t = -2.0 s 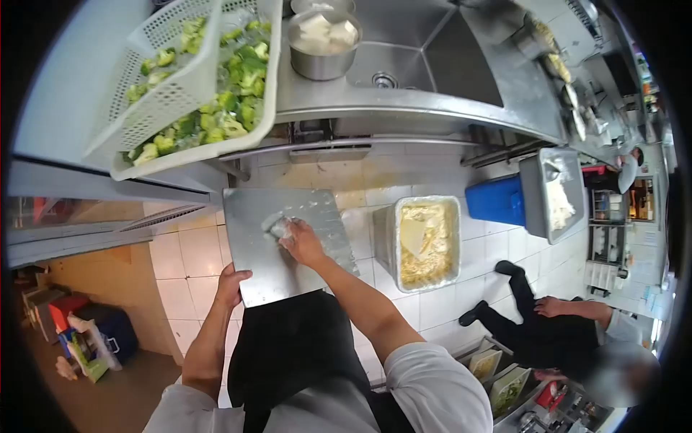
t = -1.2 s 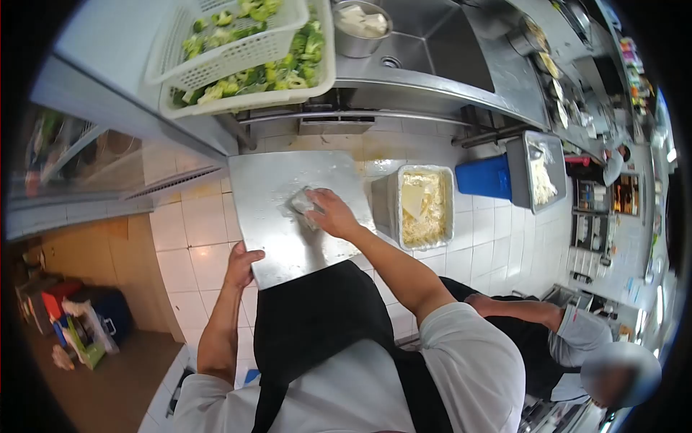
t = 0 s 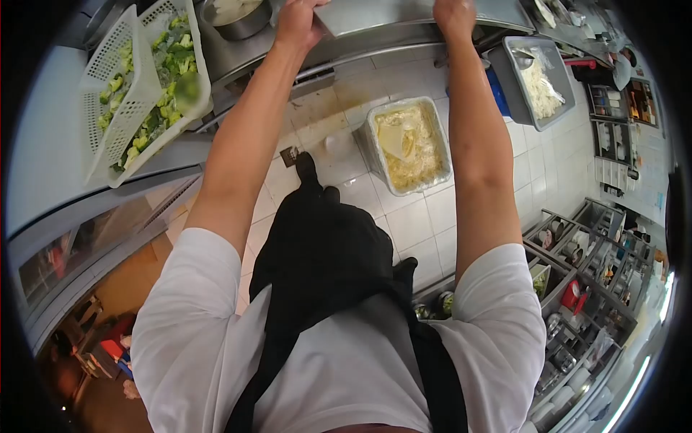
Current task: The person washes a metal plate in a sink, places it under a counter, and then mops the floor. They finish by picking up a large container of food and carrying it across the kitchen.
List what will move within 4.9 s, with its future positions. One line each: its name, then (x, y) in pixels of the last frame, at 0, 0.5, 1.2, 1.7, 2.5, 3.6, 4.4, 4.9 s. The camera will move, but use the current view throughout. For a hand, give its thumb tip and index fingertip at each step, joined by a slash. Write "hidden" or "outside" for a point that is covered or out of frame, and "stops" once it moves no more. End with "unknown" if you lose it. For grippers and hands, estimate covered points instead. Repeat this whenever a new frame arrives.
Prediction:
square stainless steel plate: (378, 11) outside outside outside outside outside outside outside
right hand: outside (422, 19)/(432, 9) outside outside outside outside outside outside

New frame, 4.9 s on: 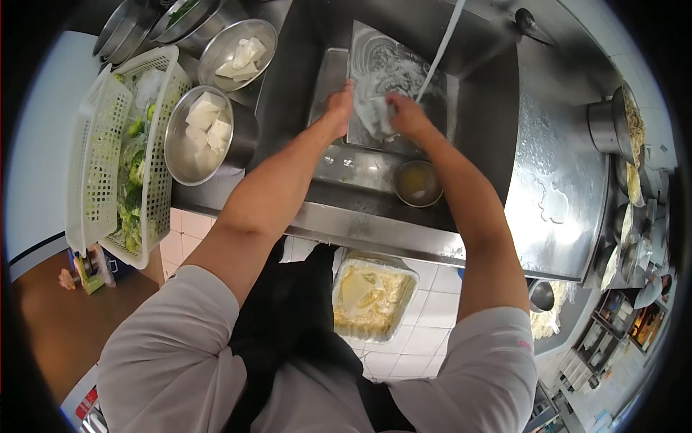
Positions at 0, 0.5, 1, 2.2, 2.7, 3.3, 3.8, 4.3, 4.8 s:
square stainless steel plate: (396, 89) (397, 91) (387, 101) (380, 95) (375, 95) (377, 93) (379, 90) (378, 91) (379, 96)
soapy green scouring pad: (383, 113) (378, 123) (379, 129) (419, 107) (392, 64) (363, 34) (418, 121) (409, 116) (375, 104)
left hand: (348, 81)/(352, 93) (346, 83)/(349, 96) (333, 85)/(332, 94) (330, 79)/(331, 89) (329, 83)/(333, 93) (354, 97)/(338, 95) (360, 97)/(342, 91) (353, 97)/(339, 95) (336, 86)/(340, 98)
right hand: (393, 117)/(386, 100) (381, 131)/(374, 113) (385, 143)/(392, 130) (416, 103)/(421, 104) (393, 78)/(397, 65) (368, 46)/(365, 30) (420, 133)/(421, 132) (408, 135)/(413, 136) (380, 121)/(377, 103)

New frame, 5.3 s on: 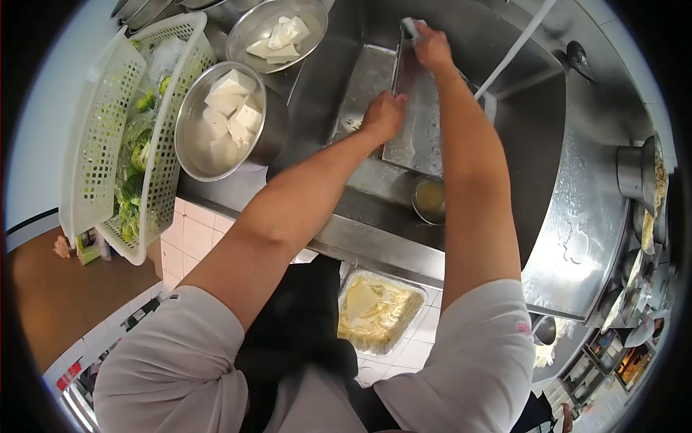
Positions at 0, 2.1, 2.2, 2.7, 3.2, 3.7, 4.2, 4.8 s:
square stainless steel plate: (424, 113) (419, 155) (435, 138) (447, 123) (448, 112) (444, 115) (435, 120) (434, 123)
soapy green scouring pad: (411, 28) (322, 230) hidden hidden hidden hidden hidden hidden
left hand: (401, 92)/(390, 99) (392, 103)/(390, 91) (402, 105)/(395, 94) (417, 107)/(402, 93) (433, 106)/(419, 94) (428, 103)/(414, 96) (416, 91)/(408, 94) (408, 92)/(402, 96)
right hand: (415, 44)/(414, 26) (332, 240)/(330, 237) (335, 248)/(330, 246) (499, 69)/(494, 67) (478, 52)/(473, 49) (470, 41)/(459, 40) (446, 85)/(437, 88) (447, 111)/(440, 114)

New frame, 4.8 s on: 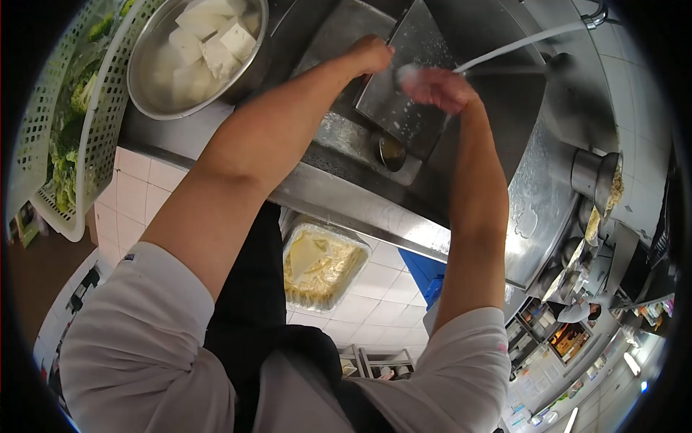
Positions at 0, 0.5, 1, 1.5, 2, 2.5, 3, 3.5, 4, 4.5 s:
square stainless steel plate: (411, 84) (410, 78) (442, 80) (442, 74) (413, 85) (430, 85) (430, 85) (394, 69) (371, 107) (271, 225)
left hand: (393, 49)/(383, 52) (395, 45)/(385, 45) (441, 53)/(430, 55) (438, 51)/(433, 47) (406, 52)/(397, 49) (439, 59)/(434, 54) (422, 61)/(416, 58) (424, 54)/(408, 52) (436, 88)/(414, 74) (462, 229)/(435, 171)
right hand: (428, 76)/(419, 78) (462, 53)/(455, 47) (479, 28)/(465, 21) (478, 40)/(467, 34) (465, 51)/(460, 45) (473, 38)/(463, 35) (479, 56)/(474, 49) (453, 142)/(451, 137) (421, 213)/(434, 209) (420, 208)/(434, 205)

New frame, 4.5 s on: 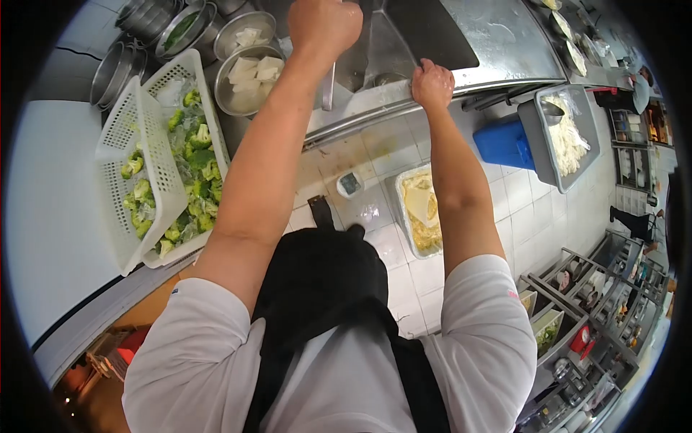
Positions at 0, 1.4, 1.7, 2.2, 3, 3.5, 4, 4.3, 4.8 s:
square stainless steel plate: (330, 54) (383, 243) (371, 243) (341, 199) (318, 143) (315, 133) (318, 136) stops
left hand: (346, 7)/(340, 11) (347, 264)/(349, 252) (320, 259)/(324, 260) (290, 216)/(291, 216) (288, 160)/(285, 157) (287, 149)/(284, 148) (285, 151)/(286, 153) (288, 160)/(287, 164) (324, 200)/(321, 201)
right hand: (419, 69)/(424, 63) (424, 262)/(429, 247) (396, 260)/(402, 248) (344, 212)/(348, 207) (332, 144)/(336, 140) (327, 133)/(328, 137) (324, 137)/(328, 140) (323, 147)/(321, 150) (348, 216)/(347, 219)

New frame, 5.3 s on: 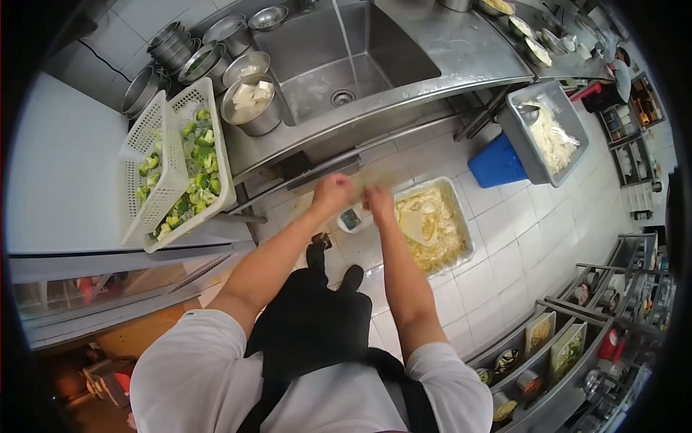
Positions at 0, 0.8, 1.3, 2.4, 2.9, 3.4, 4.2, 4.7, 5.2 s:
left hand: (351, 182)/(349, 183) (346, 26)/(347, 25) (337, 36)/(339, 36) outside unknown
right hand: (366, 186)/(364, 189) (387, 78)/(393, 82) (389, 75)/(394, 80) (393, 79)/(397, 82) unknown

